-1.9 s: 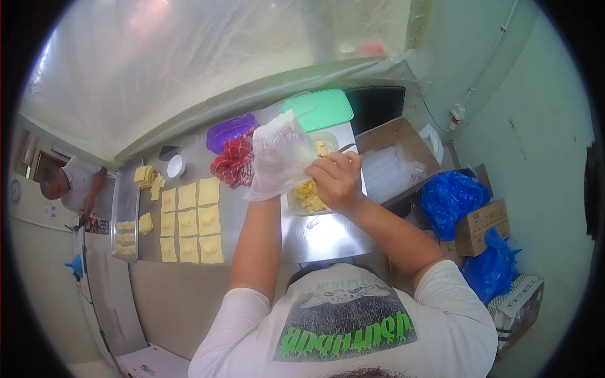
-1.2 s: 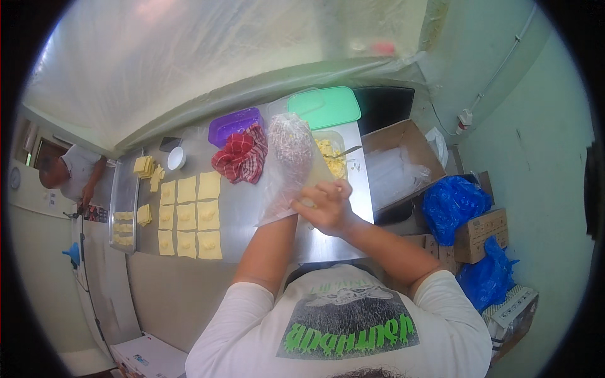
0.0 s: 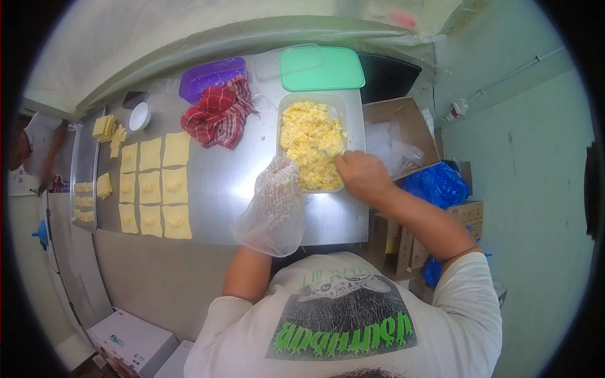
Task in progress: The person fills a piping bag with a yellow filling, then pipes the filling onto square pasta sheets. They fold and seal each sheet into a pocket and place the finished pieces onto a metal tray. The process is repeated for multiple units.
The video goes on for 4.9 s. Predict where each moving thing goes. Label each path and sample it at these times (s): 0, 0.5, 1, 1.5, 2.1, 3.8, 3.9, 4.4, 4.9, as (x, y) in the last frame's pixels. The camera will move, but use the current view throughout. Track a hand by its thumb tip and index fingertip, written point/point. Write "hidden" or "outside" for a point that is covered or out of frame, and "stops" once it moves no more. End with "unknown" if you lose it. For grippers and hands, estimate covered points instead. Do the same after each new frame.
clear plastic piping bag: (273, 208) (273, 209) (274, 207) (274, 207) (273, 205) (299, 202) (298, 201) (286, 195) (272, 194)
metal spoon: (335, 160) (329, 137) (319, 126) (326, 130) (328, 158) (343, 142) (342, 143) (336, 154) (328, 159)
left hand: (294, 170)/(296, 169) (295, 166)/(297, 164) (296, 169)/(298, 161) (299, 169)/(301, 165) (297, 166)/(299, 162) (334, 170)/(315, 138) (332, 170)/(313, 138) (314, 173)/(303, 146) (309, 182)/(310, 161)
right hand: (346, 167)/(345, 165) (351, 140)/(351, 142) (339, 124)/(336, 123) (343, 123)/(340, 122) (345, 153)/(342, 153) (360, 154)/(356, 146) (360, 155)/(356, 147) (365, 165)/(357, 158) (359, 165)/(346, 160)

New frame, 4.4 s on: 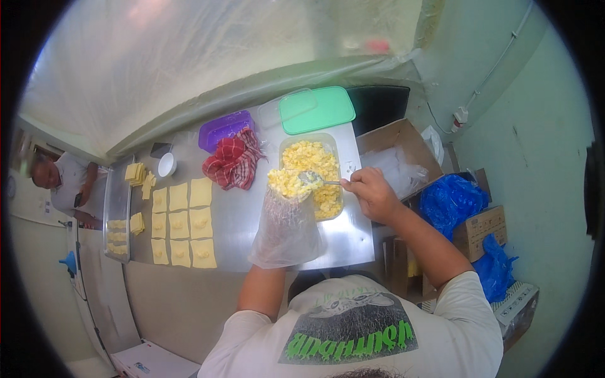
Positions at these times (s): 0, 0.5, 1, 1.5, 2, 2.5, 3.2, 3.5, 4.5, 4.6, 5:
clear plastic piping bag: (287, 221) (276, 221) (273, 230) (288, 235) (288, 234) (281, 240) (274, 215) (264, 231) (277, 233) stops
metal spoon: (326, 182) (319, 188) (336, 184) (340, 192) (324, 203) (336, 182) (321, 191) (321, 183) (317, 206) (313, 206) (327, 191)
left hand: (310, 201)/(296, 179) (308, 210)/(305, 191) (275, 206)/(283, 191) (295, 203)/(302, 189) (297, 205)/(303, 190) (293, 216)/(302, 201) (281, 194)/(283, 178) (281, 210)/(275, 194) (286, 216)/(285, 204) (273, 213)/(281, 202) (270, 214)/(278, 202)
right hand: (355, 189)/(345, 183) (349, 190)/(335, 187) (359, 184)/(351, 182) (354, 203)/(354, 202) (334, 205)/(332, 207) (348, 182)/(344, 181) (351, 201)/(339, 194) (342, 190)/(336, 186) (328, 212)/(324, 210) (325, 207)/(321, 207) (336, 189)/(332, 190)

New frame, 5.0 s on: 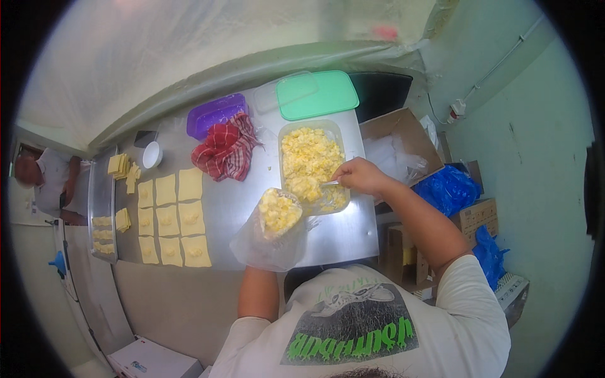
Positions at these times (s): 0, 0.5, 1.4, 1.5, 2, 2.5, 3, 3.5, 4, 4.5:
clear plastic piping bag: (272, 230) (285, 208) (277, 202) (282, 200) (278, 195) (275, 197) (285, 197) (279, 196) (264, 206) (259, 203)
metal spoon: (327, 183) (328, 147) (335, 183) (333, 173) (325, 176) (319, 175) (326, 161) (322, 173) (323, 191) (327, 182)
left hand: (267, 210)/(275, 196) (304, 182)/(296, 157) (265, 178)/(276, 161) (266, 173)/(276, 157) (255, 160)/(285, 146) (310, 188)/(290, 150) (271, 161)/(295, 154) (281, 173)/(284, 155) (284, 203)/(273, 185) (246, 193)/(255, 176)
right hand: (338, 181)/(333, 182) (353, 148)/(343, 146) (364, 193)/(357, 187) (360, 184)/(353, 179) (346, 190)/(339, 185) (356, 187)/(341, 178) (356, 174)/(346, 167) (360, 183)/(349, 176) (339, 199)/(335, 196) (345, 193)/(342, 193)

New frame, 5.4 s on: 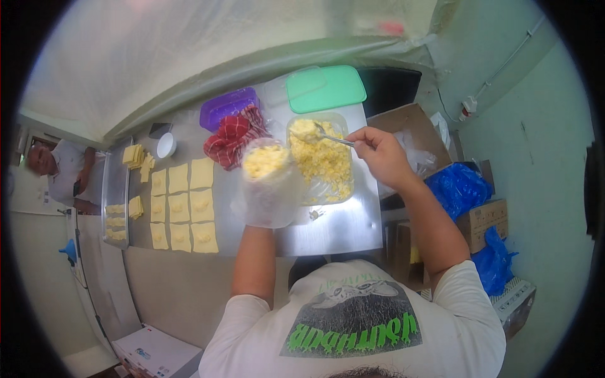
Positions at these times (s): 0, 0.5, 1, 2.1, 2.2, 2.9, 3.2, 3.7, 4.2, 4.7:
clear plastic piping bag: (269, 182) (273, 173) (261, 194) (255, 196) (257, 194) (272, 175) (289, 171) (274, 154) (276, 144) (314, 117)
metal spoon: (334, 139) (338, 165) (335, 225) (335, 192) (333, 187) (367, 214) stops
left hand: (253, 167)/(262, 147) (267, 172)/(268, 153) (277, 185)/(265, 165) (226, 191)/(243, 167) (225, 188)/(242, 165) (254, 167)/(263, 146) (299, 173)/(282, 140) (298, 159)/(274, 125) (289, 154)/(269, 126) (333, 112)/(328, 107)
right hand: (352, 153)/(346, 149) (361, 182)/(352, 173) (352, 231)/(353, 227) (349, 204)/(351, 202) (351, 197)/(353, 196) (317, 179)/(313, 163) (332, 149)/(329, 129) (311, 102)/(306, 68) (295, 96)/(283, 62) (322, 159)/(329, 110)

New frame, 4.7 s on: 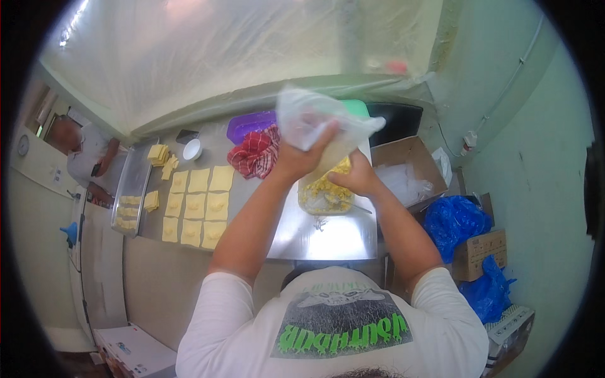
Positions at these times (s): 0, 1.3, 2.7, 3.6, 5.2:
clear plastic piping bag: (323, 132) (275, 175) (217, 169) (219, 170) (245, 174)
left hand: (336, 125)/(334, 123) (174, 257)/(175, 249) (159, 230)/(157, 225) stops
right hand: (327, 168)/(337, 131) (301, 165)/(281, 157) (228, 152)/(217, 160) (228, 150)/(222, 158) (260, 155)/(251, 164)

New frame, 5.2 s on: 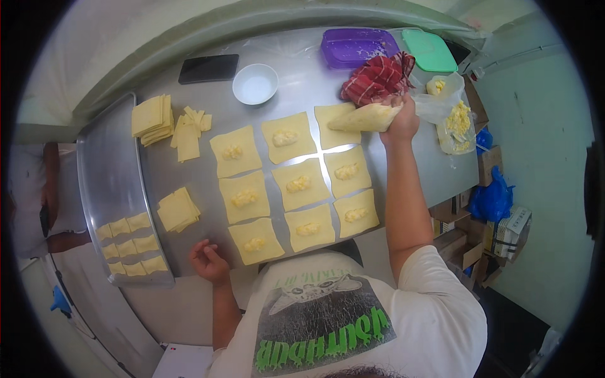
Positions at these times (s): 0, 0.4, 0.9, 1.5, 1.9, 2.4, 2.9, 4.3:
clear plastic piping bag: (380, 116) (380, 115) (385, 115) (388, 114) (382, 114) (390, 115) (384, 117) (308, 138)
right hand: (408, 93)/(398, 103) (406, 90)/(398, 102) (409, 90)/(404, 101) (411, 89)/(408, 100) (403, 86)/(400, 99) (413, 89)/(409, 100) (416, 91)/(406, 107) (339, 103)/(329, 126)

